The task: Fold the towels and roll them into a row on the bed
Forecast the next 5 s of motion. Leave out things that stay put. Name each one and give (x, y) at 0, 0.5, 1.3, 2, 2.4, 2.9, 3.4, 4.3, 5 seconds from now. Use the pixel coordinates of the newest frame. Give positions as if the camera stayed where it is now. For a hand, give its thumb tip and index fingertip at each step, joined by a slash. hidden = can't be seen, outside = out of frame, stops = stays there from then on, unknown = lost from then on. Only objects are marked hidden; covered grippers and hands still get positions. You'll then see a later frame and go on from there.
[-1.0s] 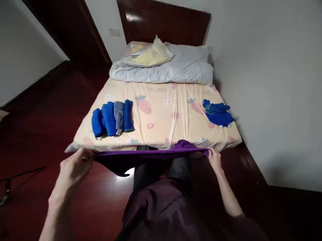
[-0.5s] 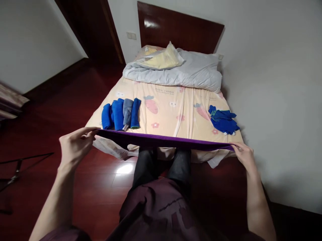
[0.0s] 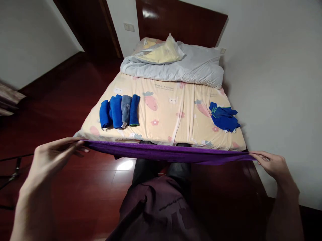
purple towel: (167, 153) (177, 145) (184, 97) (178, 117) (181, 118) (182, 111) (182, 111) (182, 111) (183, 116)
left hand: (84, 142)/(87, 140) (112, 128)/(112, 128) (133, 91)/(132, 90) (141, 130)/(144, 130) (137, 134)/(142, 135) (165, 127)/(166, 121) (165, 125)/(166, 121) (160, 124)/(159, 119) (145, 104)/(140, 105)
right hand: (251, 154)/(250, 154) (250, 147)/(249, 147) (233, 110)/(231, 109) (213, 139)/(210, 138) (215, 143)/(211, 143) (166, 126)/(163, 119) (172, 126)/(171, 122) (200, 127)/(203, 123) (200, 127)/(203, 122)

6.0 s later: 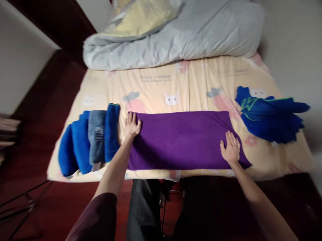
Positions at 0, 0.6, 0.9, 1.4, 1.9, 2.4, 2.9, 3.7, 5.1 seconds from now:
purple towel: (181, 141) (181, 141) (181, 141) (171, 140) (176, 142) stops
left hand: (140, 120)/(135, 113) (141, 120)/(135, 113) (141, 119)/(136, 112) (142, 119)/(136, 112) (142, 119)/(136, 112) (142, 120)/(136, 112) (141, 123)/(135, 116) (139, 186)/(134, 173) (178, 139)/(181, 134)
right hand: (223, 142)/(227, 132) (204, 127)/(208, 118) (221, 119)/(225, 113) (228, 110)/(227, 109) (224, 118)/(227, 110) (235, 148)/(238, 136) (241, 163)/(241, 150) (229, 173)/(228, 161) (184, 170)/(181, 167)

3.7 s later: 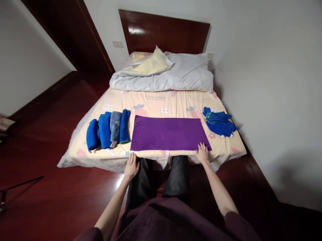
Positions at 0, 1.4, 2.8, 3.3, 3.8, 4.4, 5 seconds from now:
purple towel: (170, 134) (170, 134) (169, 133) (172, 133) (181, 128) (179, 120) (164, 143)
left hand: (139, 162)/(136, 154) (168, 132)/(170, 130) (170, 116)/(171, 115) (172, 112)/(172, 111) (169, 97)/(168, 97) (146, 87)/(142, 84) (118, 123)/(118, 121)
right hand: (197, 150)/(197, 145) (171, 150)/(169, 150) (172, 152)/(170, 151) (179, 155)/(177, 156) (213, 139)/(207, 139) (228, 112)/(229, 109) (216, 130)/(216, 126)

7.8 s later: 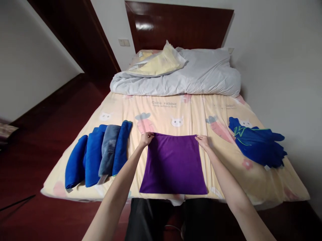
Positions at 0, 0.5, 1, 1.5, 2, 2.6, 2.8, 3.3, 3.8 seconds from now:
left hand: (154, 136)/(154, 135) (155, 131)/(155, 132) (159, 141)/(156, 133) (163, 146)/(160, 137) (166, 176)/(164, 163) (146, 201)/(146, 185) (141, 202)/(144, 188) (141, 195)/(143, 184) (142, 197)/(146, 185)
right hand: (194, 137)/(196, 138) (198, 134)/(197, 134) (185, 144)/(187, 136) (182, 147)/(186, 139) (181, 170)/(184, 158) (193, 195)/(196, 180) (202, 197)/(202, 185) (209, 196)/(207, 186) (208, 197)/(203, 183)

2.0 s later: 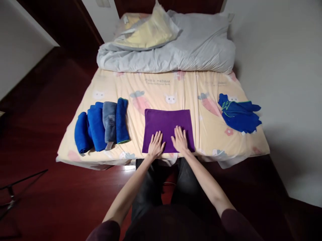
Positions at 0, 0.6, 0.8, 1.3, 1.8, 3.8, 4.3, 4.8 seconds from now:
left hand: (162, 142)/(160, 132) (148, 161)/(146, 150) (144, 161)/(144, 152) (143, 156)/(144, 149) (144, 156)/(146, 150) (143, 149)/(143, 149) stops
right hand: (174, 137)/(177, 128) (184, 154)/(187, 144) (191, 155)/(191, 148) (196, 154)/(195, 148) (195, 154)/(192, 146) unknown

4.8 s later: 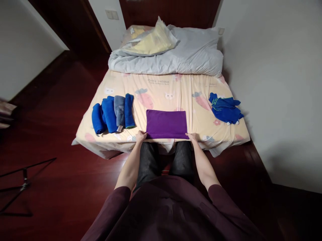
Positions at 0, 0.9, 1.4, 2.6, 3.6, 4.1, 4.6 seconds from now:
left hand: (147, 133)/(144, 134) (152, 139)/(156, 134) (152, 137)/(156, 131) (148, 133)/(147, 135) (146, 133)/(147, 135) (147, 133)/(147, 135) (147, 135)/(146, 132)

